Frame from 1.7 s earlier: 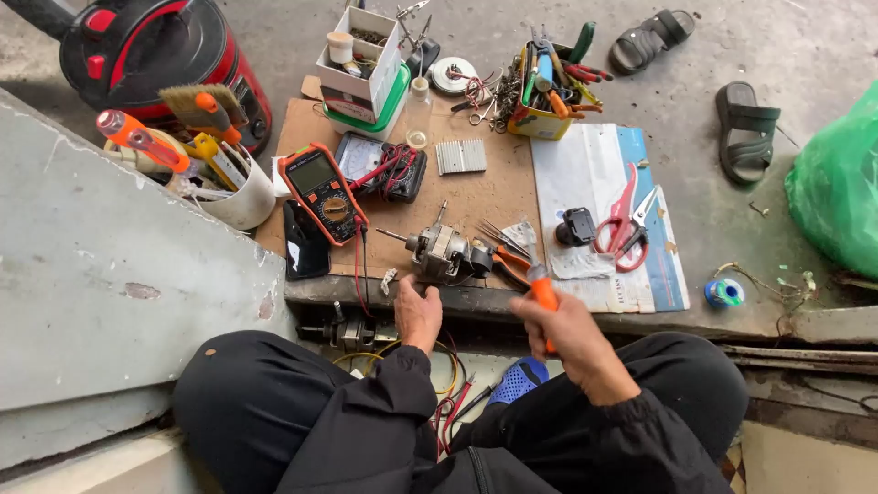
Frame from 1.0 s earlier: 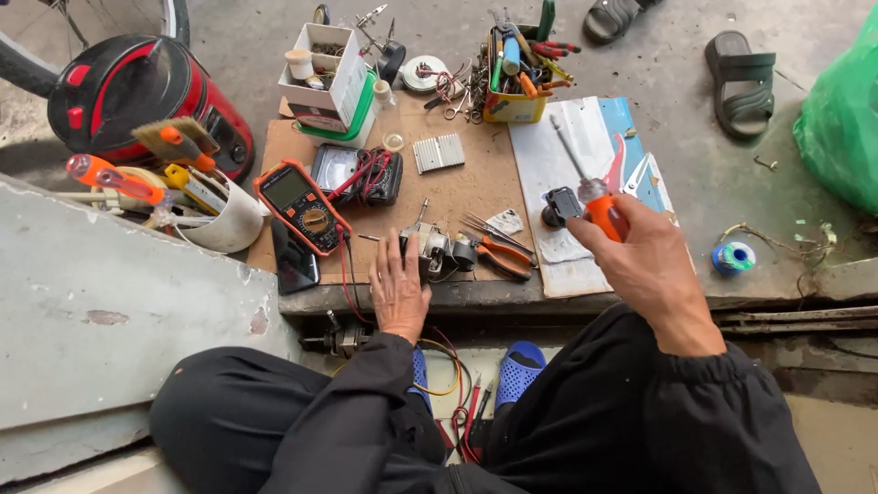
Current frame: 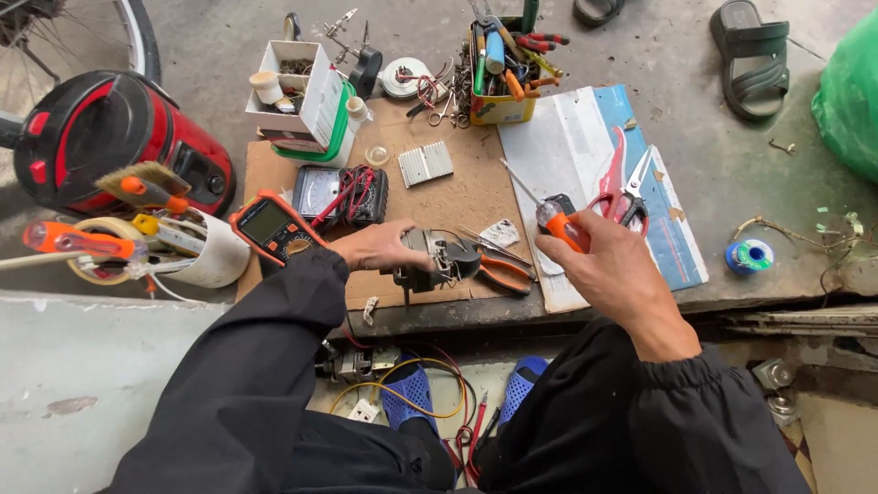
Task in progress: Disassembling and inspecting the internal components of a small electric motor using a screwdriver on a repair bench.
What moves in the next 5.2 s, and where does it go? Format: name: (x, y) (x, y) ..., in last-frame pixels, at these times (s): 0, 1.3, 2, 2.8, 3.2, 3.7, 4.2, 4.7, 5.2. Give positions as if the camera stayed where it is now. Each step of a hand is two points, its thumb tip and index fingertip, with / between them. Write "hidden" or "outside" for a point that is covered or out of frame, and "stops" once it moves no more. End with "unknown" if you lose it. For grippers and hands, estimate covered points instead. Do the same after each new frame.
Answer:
orange-handled screwdriver: (549, 215) (510, 285) (474, 286) (458, 286) (435, 287) (425, 286) (428, 284) (422, 275) (433, 276)
small metal electric motor: (424, 259) (424, 264) (407, 271) (397, 273) (400, 277) (398, 275) (400, 275) (399, 273) (403, 280)
left hand: (438, 269)/(421, 247) (413, 232)/(411, 229) (420, 244)/(393, 233) (399, 248)/(380, 242) (388, 244)/(381, 239) (374, 239)/(381, 245) (373, 238)/(379, 247) (372, 238)/(380, 247) (381, 241)/(389, 236)
right hand: (543, 243)/(559, 233) (512, 304)/(523, 289) (478, 305)/(490, 289) (463, 300)/(469, 282) (437, 300)/(439, 280) (431, 297)/(433, 277) (434, 293)/(437, 276) (420, 286)/(427, 264) (429, 286)/(447, 304)

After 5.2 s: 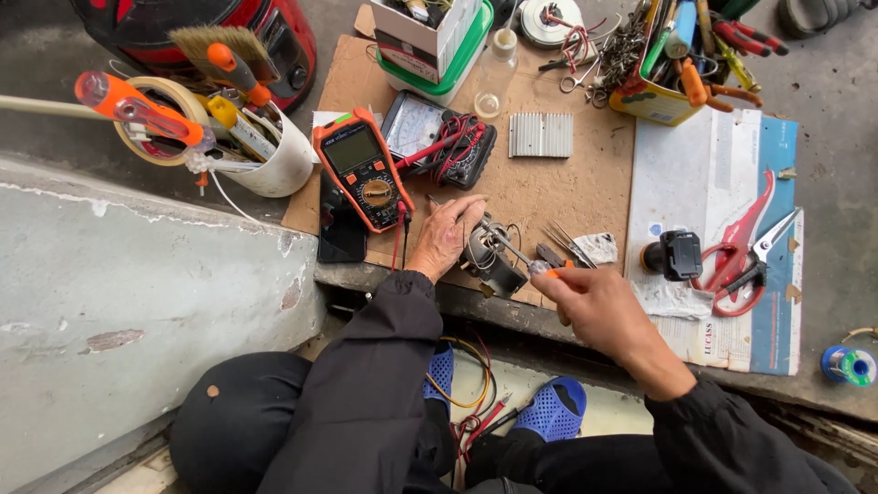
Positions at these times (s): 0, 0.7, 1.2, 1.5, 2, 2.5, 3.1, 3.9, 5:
orange-handled screwdriver: (539, 270) (544, 267) (543, 258) (543, 264) (552, 256) (561, 251) (560, 276) (542, 255) (536, 256)
right hand: (534, 281)/(541, 304) (547, 283)/(565, 268) (557, 275)/(564, 251) (555, 263)/(564, 296) (644, 244)/(609, 260) (621, 251)/(625, 240) (591, 292)/(580, 293) (534, 257)/(547, 266) (521, 252)/(539, 245)

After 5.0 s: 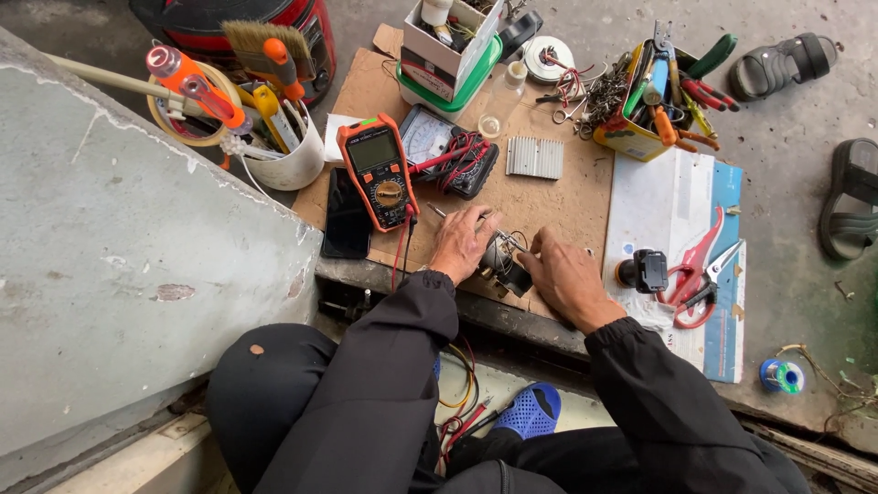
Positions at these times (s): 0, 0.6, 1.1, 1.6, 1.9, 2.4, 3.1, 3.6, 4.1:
orange-handled screwdriver: (535, 263) (603, 288) (599, 337) (540, 323) (515, 308) stops
small metal electric motor: (497, 255) (490, 253) (496, 261) (476, 249) stops
left hand: (500, 216)/(491, 212) (497, 215)/(486, 208) (507, 226)/(492, 213) (473, 215)/(473, 210) (471, 213)/(469, 205) stops
right hand: (522, 259)/(537, 254) (579, 227)/(586, 240) (583, 364)/(582, 374) (547, 363)/(556, 325) (526, 341)/(531, 307) (522, 335)/(524, 306) (518, 327)/(520, 305) (530, 311)/(522, 306) (524, 311)/(524, 295)

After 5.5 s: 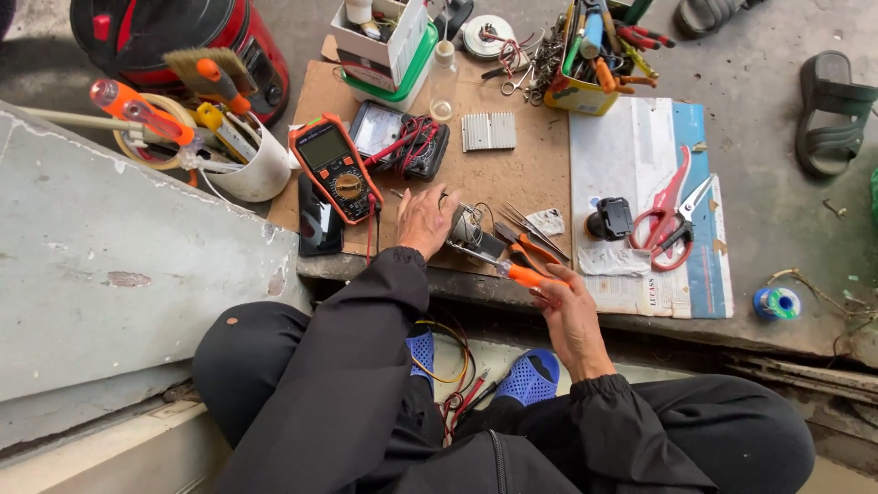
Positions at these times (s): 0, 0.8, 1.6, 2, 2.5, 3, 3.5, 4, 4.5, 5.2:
small metal electric motor: (462, 226) (449, 222) stops
left hand: (459, 191)/(443, 189) (524, 253)/(511, 269) (509, 273)/(504, 279) (509, 274)/(503, 276) (512, 279)/(504, 276) (510, 272)/(499, 278) (510, 273)/(502, 272) (516, 273)/(501, 276) (516, 269)/(502, 277) (456, 244)/(445, 249)
right hand: (541, 280)/(551, 264) (545, 279)/(546, 268) (554, 279)/(538, 298) (559, 285)/(539, 300) (549, 292)/(540, 304) (534, 304)/(534, 287) (555, 290)/(534, 297) (545, 293)/(537, 292) (537, 304)/(543, 284) (529, 306)/(528, 280)

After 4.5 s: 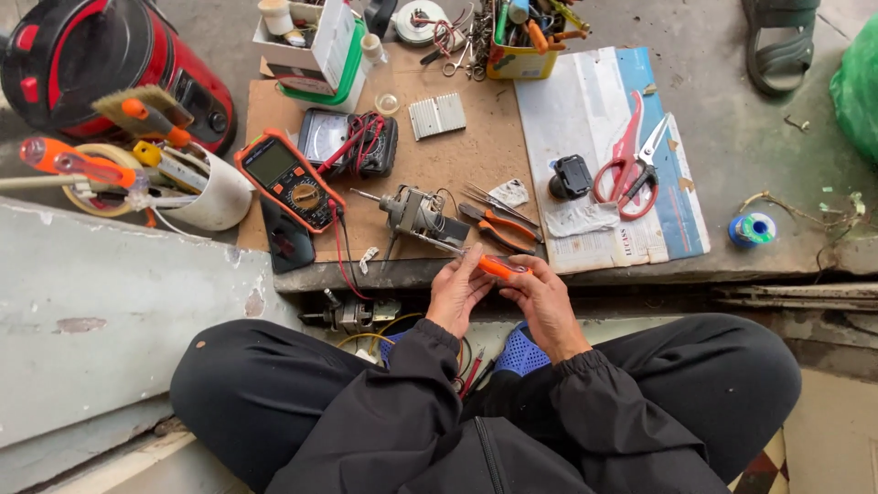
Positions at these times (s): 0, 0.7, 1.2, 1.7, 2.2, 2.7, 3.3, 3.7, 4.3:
orange-handled screwdriver: (481, 262) (471, 258) (514, 254) (500, 173) stops
left hand: (481, 245)/(474, 257) (422, 234)/(415, 241) (419, 230)/(414, 240) (429, 240)/(429, 243) (425, 232)/(421, 242) (430, 244)/(425, 251) (427, 246)/(421, 250) (429, 240)/(422, 247) (426, 246)/(426, 249)
right hand: (508, 275)/(512, 255) (502, 279)/(496, 255) (524, 284)/(532, 268) (500, 204)/(499, 178) (455, 251)/(461, 220) (453, 262)/(467, 240) stops

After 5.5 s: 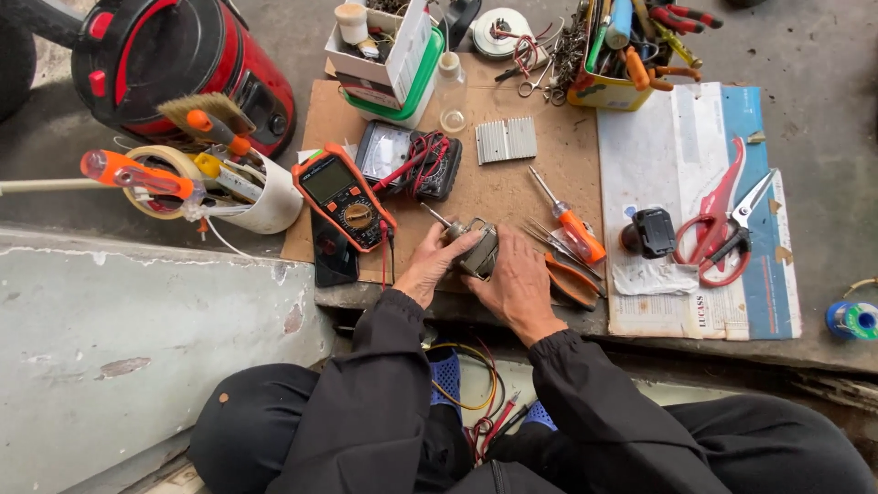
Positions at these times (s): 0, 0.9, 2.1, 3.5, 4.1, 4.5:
small metal electric motor: (475, 248) (484, 253) (523, 342) (515, 319) (473, 314) (476, 313)
left hand: (481, 232)/(457, 215) (495, 242)/(478, 250) (540, 349)/(512, 335) (508, 392)/(457, 333) (443, 301)/(463, 295) (431, 294)/(488, 298)
right hand: (465, 281)/(500, 224) (478, 284)/(502, 229) (512, 383)/(542, 304) (517, 325)/(523, 317) (541, 313)/(510, 305) (553, 287)/(573, 260)

